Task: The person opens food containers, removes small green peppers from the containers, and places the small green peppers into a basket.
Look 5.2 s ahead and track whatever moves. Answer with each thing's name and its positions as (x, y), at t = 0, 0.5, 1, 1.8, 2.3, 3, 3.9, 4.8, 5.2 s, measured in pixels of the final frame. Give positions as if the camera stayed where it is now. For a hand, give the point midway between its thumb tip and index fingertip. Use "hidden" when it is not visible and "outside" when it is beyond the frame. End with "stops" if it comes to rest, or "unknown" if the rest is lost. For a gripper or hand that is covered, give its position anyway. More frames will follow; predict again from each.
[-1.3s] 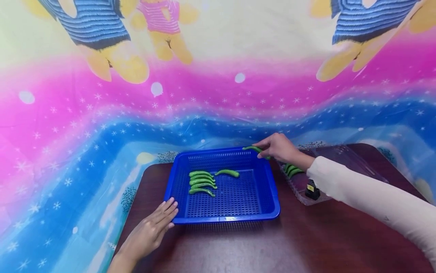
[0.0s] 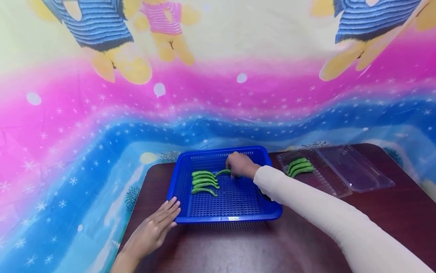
small green pepper: (297, 162) (297, 162) (297, 162) (297, 162) (297, 162) (295, 162) (294, 158) (255, 144) (242, 146)
right hand: (233, 176) (234, 175) (236, 177) (297, 154) (313, 170) (308, 176) (302, 159) (262, 145) (247, 148)

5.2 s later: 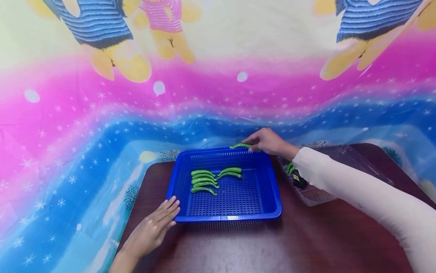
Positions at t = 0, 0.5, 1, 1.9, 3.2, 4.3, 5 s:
small green pepper: (242, 145) (230, 159) (227, 173) (226, 177) stops
small green pepper: (290, 165) (290, 165) (290, 165) (290, 165) (290, 165) (293, 162) (287, 146)
right hand: (247, 147) (236, 160) (237, 171) (234, 175) (302, 163) (306, 168) (292, 149)

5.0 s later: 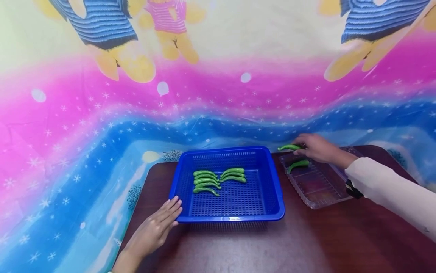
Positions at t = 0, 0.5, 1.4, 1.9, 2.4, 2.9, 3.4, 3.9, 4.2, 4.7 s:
small green pepper: (290, 147) (271, 149) (241, 156) (231, 170) (229, 178) (228, 183) (233, 182) stops
right hand: (295, 150) (274, 150) (244, 159) (235, 173) (237, 181) (238, 186) (239, 178) (293, 146) (306, 158) (306, 168)

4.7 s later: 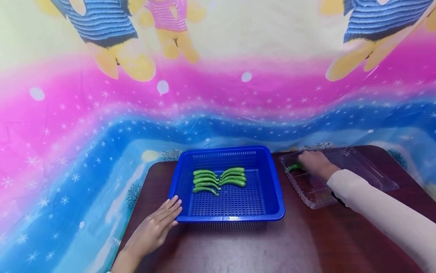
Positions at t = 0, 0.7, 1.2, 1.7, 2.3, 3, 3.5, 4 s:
small green pepper: (295, 167) (293, 169) (299, 163) (283, 148) (260, 142) (238, 152) (230, 171) (228, 185)
right hand: (306, 168) (300, 171) (303, 163) (288, 150) (265, 144) (241, 155) (233, 172) (238, 185)

